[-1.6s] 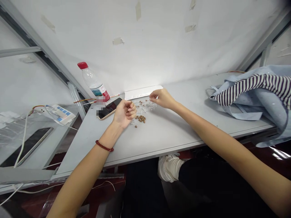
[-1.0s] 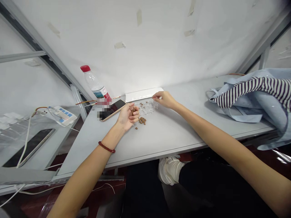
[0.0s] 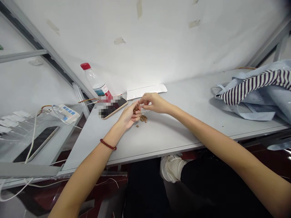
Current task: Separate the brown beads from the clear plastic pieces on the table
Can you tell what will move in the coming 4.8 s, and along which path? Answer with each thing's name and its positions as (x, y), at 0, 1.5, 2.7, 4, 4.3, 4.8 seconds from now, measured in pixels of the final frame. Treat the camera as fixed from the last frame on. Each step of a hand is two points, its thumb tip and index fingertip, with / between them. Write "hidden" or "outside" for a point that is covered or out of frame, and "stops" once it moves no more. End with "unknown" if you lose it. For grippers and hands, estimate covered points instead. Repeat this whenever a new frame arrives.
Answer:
handful of brown beads: (136, 109) hidden hidden (126, 107) (126, 108) (129, 108)
left hand: (139, 99)/(139, 109) (140, 104)/(137, 109) (133, 100)/(132, 105) (130, 100)/(126, 107) (126, 97)/(124, 106) (132, 101)/(130, 106)
right hand: (144, 105)/(140, 105) (153, 98)/(153, 99) (148, 103)/(145, 103) (142, 103)/(141, 101) (146, 102)/(144, 101) (147, 99)/(142, 99)

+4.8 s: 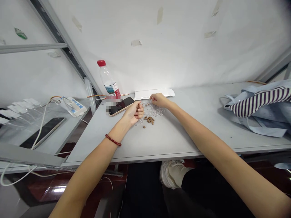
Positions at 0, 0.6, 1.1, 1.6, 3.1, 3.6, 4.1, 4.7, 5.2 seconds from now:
handful of brown beads: (138, 108) (141, 108) (143, 108) (135, 106) hidden (133, 104) (133, 104) (142, 108) (136, 104)
left hand: (142, 101)/(139, 106) (145, 99)/(144, 107) (147, 101)/(144, 108) (139, 102)/(139, 103) (147, 100)/(146, 106) (137, 98)/(138, 100) (136, 101)/(137, 100) (145, 99)/(144, 106) (140, 97)/(137, 102)
right hand: (155, 102)/(150, 101) (149, 104)/(146, 100) (147, 105)/(145, 100) (154, 102)/(152, 102) (146, 100)/(145, 101) (147, 104)/(145, 104) (147, 103)/(144, 105) (146, 105)/(145, 105) (152, 104)/(150, 105)

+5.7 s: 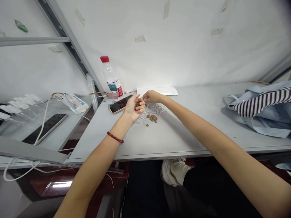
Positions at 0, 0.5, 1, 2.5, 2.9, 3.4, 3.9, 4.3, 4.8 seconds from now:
left hand: (140, 94)/(141, 100) (143, 98)/(145, 102) (148, 96)/(148, 101) (136, 95)/(136, 97) (141, 98)/(143, 101) (143, 98)/(139, 101) (139, 98)/(138, 99) (140, 99)/(140, 100) (145, 99)/(145, 101)
right hand: (147, 102)/(142, 101) (144, 97)/(144, 97) (146, 96)/(146, 98) (142, 106)/(140, 108) (143, 95)/(144, 94) (144, 98)/(142, 97) (147, 104)/(141, 102) (150, 101)/(145, 100) (143, 97)/(145, 96)

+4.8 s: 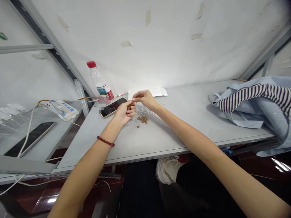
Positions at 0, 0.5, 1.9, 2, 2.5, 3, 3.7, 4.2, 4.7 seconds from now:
handful of brown beads: (129, 108) hidden (145, 120) stops
left hand: (134, 101)/(134, 103) (141, 110)/(141, 114) (148, 115)/(148, 118) (148, 114)/(148, 118) (149, 114)/(149, 117) (147, 113)/(148, 116) (151, 119)/(146, 120) (149, 118)/(147, 120) (142, 109)/(140, 111)
right hand: (132, 100)/(134, 99) (144, 103)/(145, 103) (154, 113)/(151, 113) (152, 111)/(151, 110) (146, 108)/(149, 108) (146, 110)/(149, 110) (152, 111)/(153, 110) (151, 111)/(149, 112) (148, 114)/(146, 115)

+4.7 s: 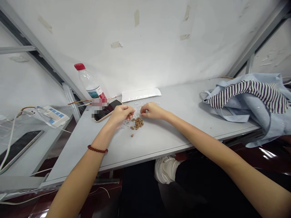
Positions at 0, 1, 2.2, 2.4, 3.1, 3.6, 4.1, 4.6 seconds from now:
small clear plastic piece: hidden (138, 109) (138, 110) (138, 111) (142, 110) (149, 106) (150, 109) (140, 110)
left hand: (136, 110)/(134, 113) (135, 105)/(135, 106) (136, 109)/(138, 108) (137, 109)/(139, 109) (133, 120)/(135, 121) (134, 119)/(136, 121) (136, 114)/(138, 113) (141, 109)/(138, 108)
right hand: (142, 115)/(141, 116) (140, 107)/(140, 106) (139, 114)/(140, 110) (140, 114)/(141, 111) (146, 112)/(144, 111) (151, 107)/(150, 107) (153, 111)/(152, 112) (145, 110)/(143, 111)

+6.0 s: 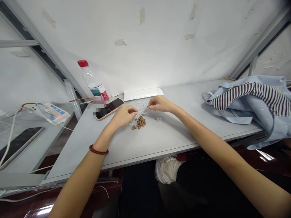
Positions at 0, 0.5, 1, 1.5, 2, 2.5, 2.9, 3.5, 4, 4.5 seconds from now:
left hand: (137, 113)/(139, 113) (135, 119)/(136, 122) (135, 116)/(135, 117) (139, 113)/(138, 113) (141, 111)/(139, 111) (141, 112)/(139, 112) (142, 114)/(137, 114) (136, 115)/(135, 115) (141, 115)/(143, 116) (142, 117)/(142, 119)
right hand: (151, 108)/(150, 110) (154, 106)/(152, 109) (153, 106)/(148, 106) (150, 107)/(147, 106) (145, 110)/(142, 110) (145, 111)/(140, 114) (144, 113)/(138, 116) (151, 100)/(144, 99) (151, 107)/(145, 106) (159, 99)/(154, 100)

